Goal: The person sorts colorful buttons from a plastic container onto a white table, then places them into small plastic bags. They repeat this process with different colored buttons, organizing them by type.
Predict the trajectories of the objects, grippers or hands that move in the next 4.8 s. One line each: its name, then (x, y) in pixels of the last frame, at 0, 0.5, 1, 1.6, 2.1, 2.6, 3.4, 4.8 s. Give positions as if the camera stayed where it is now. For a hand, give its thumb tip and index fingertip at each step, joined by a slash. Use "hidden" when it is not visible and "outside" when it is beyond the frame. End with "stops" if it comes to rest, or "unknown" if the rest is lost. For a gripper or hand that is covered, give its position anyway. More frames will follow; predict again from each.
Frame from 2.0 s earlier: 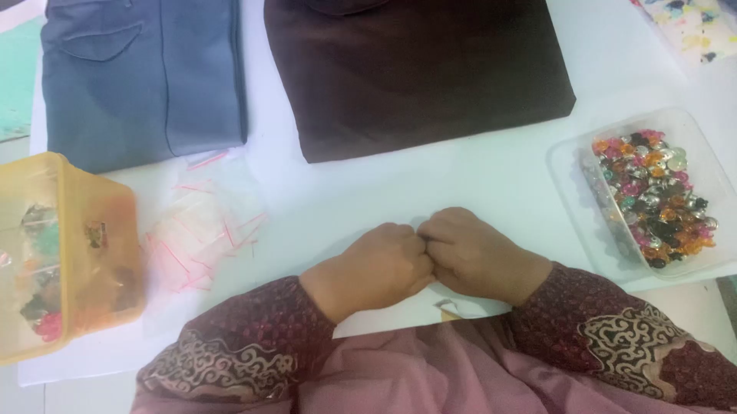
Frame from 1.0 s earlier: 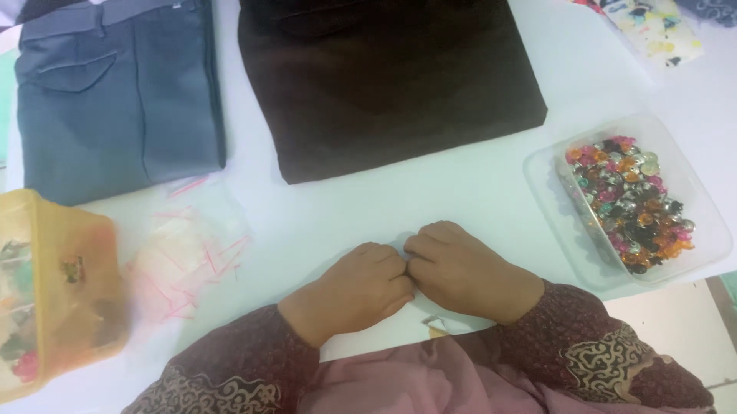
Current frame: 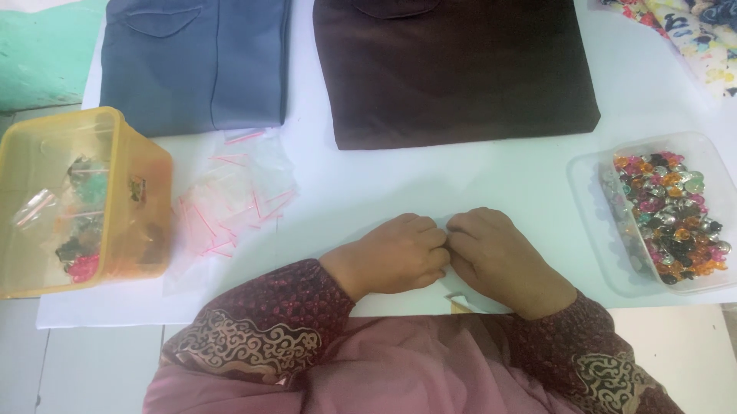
left hand: (447, 268)/(435, 258) (446, 284)/(441, 258) (518, 296)/(522, 275) (608, 292)/(646, 249) (610, 269)/(650, 247) (625, 296)/(646, 248) (619, 281)/(633, 240) (604, 275)/(653, 235)
right hand: (448, 248)/(448, 245) (451, 251)/(449, 247) (549, 279)/(546, 266) (673, 261)/(660, 262) (679, 223)/(666, 225) (670, 233)/(647, 223) (661, 178)/(636, 159) (709, 205)/(697, 212)

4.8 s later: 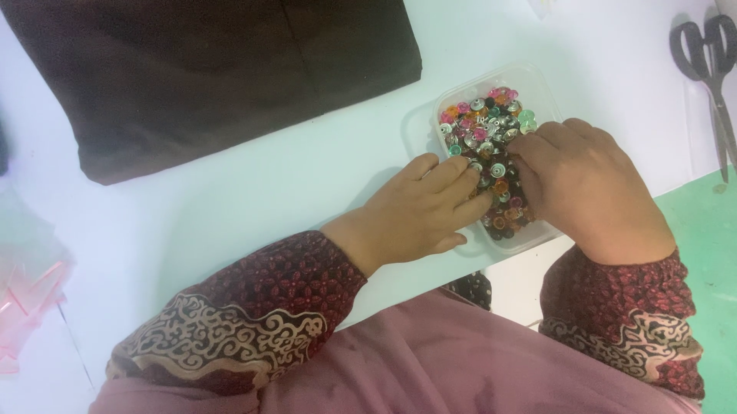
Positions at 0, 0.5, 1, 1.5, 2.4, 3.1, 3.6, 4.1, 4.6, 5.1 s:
orange button: hidden (495, 195) (362, 223) hidden hidden (278, 238) hidden hidden hidden hidden
left hand: (459, 240)/(484, 196) (490, 216)/(489, 199) (362, 229)/(361, 227) (275, 240)/(272, 236) (280, 245)/(268, 234) (437, 224)/(447, 231) (488, 178)/(471, 170) (474, 176)/(453, 190) (521, 174)/(517, 172) (497, 172)/(506, 176)
right hand: (530, 153)/(522, 161) (503, 194)/(502, 190) (384, 223)/(370, 220) (303, 222)/(308, 224) (286, 236)/(283, 231) (538, 212)/(520, 206) (537, 193)/(500, 173) (521, 190)/(520, 205) (537, 178)/(542, 176) (561, 167)/(548, 160)

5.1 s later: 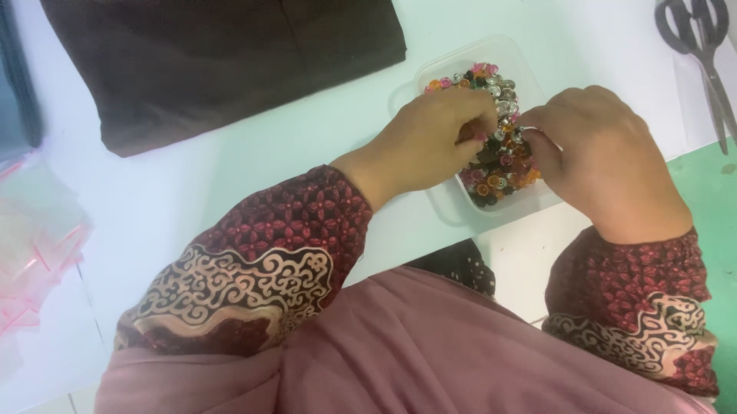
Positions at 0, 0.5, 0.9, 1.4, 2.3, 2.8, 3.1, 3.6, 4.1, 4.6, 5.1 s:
pink button: (481, 137) hidden hidden hidden (278, 200) (420, 184) hidden hidden hidden hidden hidden
pink button: hidden hidden hidden hidden (345, 203) (456, 185) hidden hidden hidden hidden hidden
orange button: hidden hidden hidden hidden hidden hidden hidden hidden (526, 149) (317, 240) (264, 215)
left hand: (472, 140)/(480, 142) (459, 137)/(497, 133) (447, 131)/(465, 146) (435, 145)/(444, 165) (274, 202)/(270, 203) (417, 188)/(418, 179) (477, 159)/(483, 144) (436, 145)/(445, 163) (445, 140)/(466, 152) (235, 212)/(238, 214) (234, 209)/(242, 213)
right hand: (538, 132)/(526, 125) (542, 144)/(535, 140) (520, 129)/(504, 123) (482, 149)/(491, 167) (349, 207)/(347, 200) (460, 184)/(457, 178) (524, 158)/(525, 144) (520, 150)/(512, 151) (533, 152)/(531, 145) (322, 231)/(314, 233) (278, 218)/(273, 220)

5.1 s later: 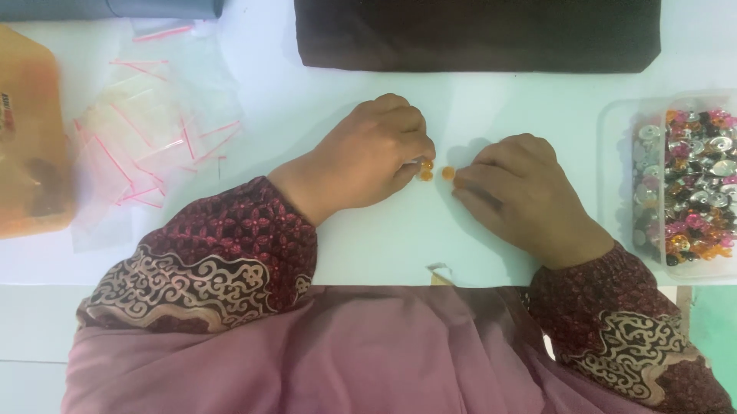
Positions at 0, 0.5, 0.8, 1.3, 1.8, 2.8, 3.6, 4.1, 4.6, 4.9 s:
left hand: (415, 154)/(425, 162) (497, 184)/(502, 190) (644, 222)/(640, 226) (671, 110)/(679, 142) (681, 115)/(672, 130) (607, 192)/(598, 186) (421, 122)/(420, 127) (409, 131)/(424, 153) (414, 122)/(435, 128) (500, 180)/(508, 186)
right hand: (458, 182)/(462, 183) (584, 244)/(596, 240) outside outside outside outside (467, 145)/(440, 133) (455, 142)/(443, 156) (468, 146)/(452, 140) (566, 169)/(548, 194)

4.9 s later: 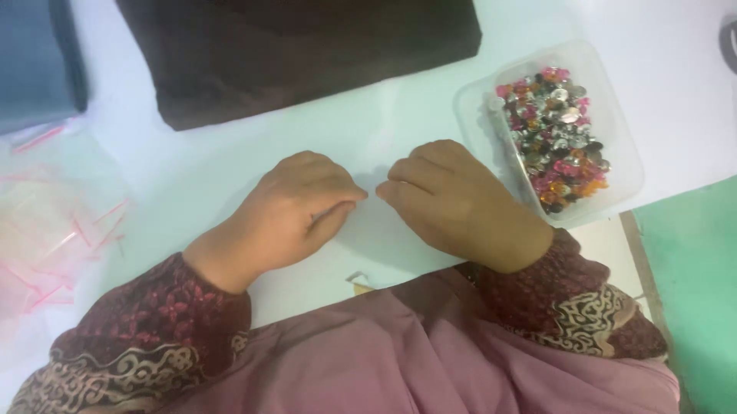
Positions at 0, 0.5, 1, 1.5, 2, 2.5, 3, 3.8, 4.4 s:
orange button: hidden hidden hidden hidden hidden hidden hidden (293, 185) (314, 201)
left hand: (354, 198)/(362, 201) (550, 187)/(554, 188) (547, 167)/(535, 164) (607, 137)/(642, 140) (566, 150)/(552, 162) (546, 170)/(539, 177) (512, 188)/(506, 192) (274, 181)/(274, 188) (290, 208)/(289, 195)
right hand: (405, 173)/(398, 197) (634, 152)/(611, 154) (597, 162)/(600, 170) (636, 149)/(626, 149) (593, 167)/(598, 172) (587, 175)/(579, 168) (593, 169)/(588, 166) (334, 180)/(322, 175) (351, 170)/(332, 171)

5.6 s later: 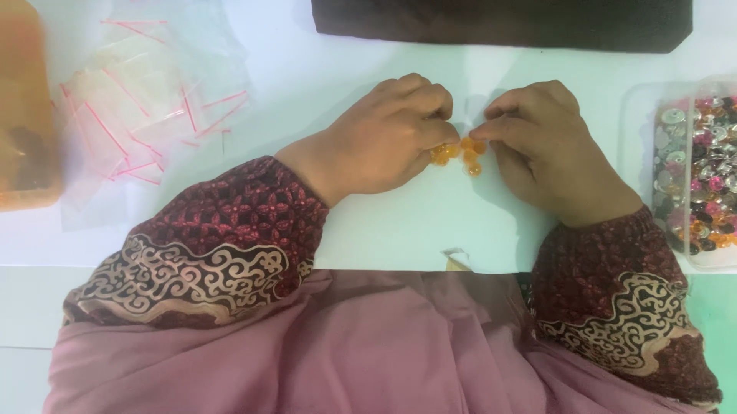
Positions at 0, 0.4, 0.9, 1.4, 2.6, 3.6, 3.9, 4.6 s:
left hand: (441, 142)/(453, 142) (422, 133)/(447, 142) (426, 140)/(458, 143) (509, 204)/(530, 175) (736, 170)/(721, 190) (450, 187)/(446, 188) (437, 189)/(451, 165) (421, 147)/(451, 143)
right hand: (498, 132)/(475, 139) (503, 136)/(482, 142) (501, 133)/(480, 138) (601, 185)/(562, 175) outside (486, 181)/(491, 187) (475, 171)/(485, 165) (508, 141)/(484, 142)

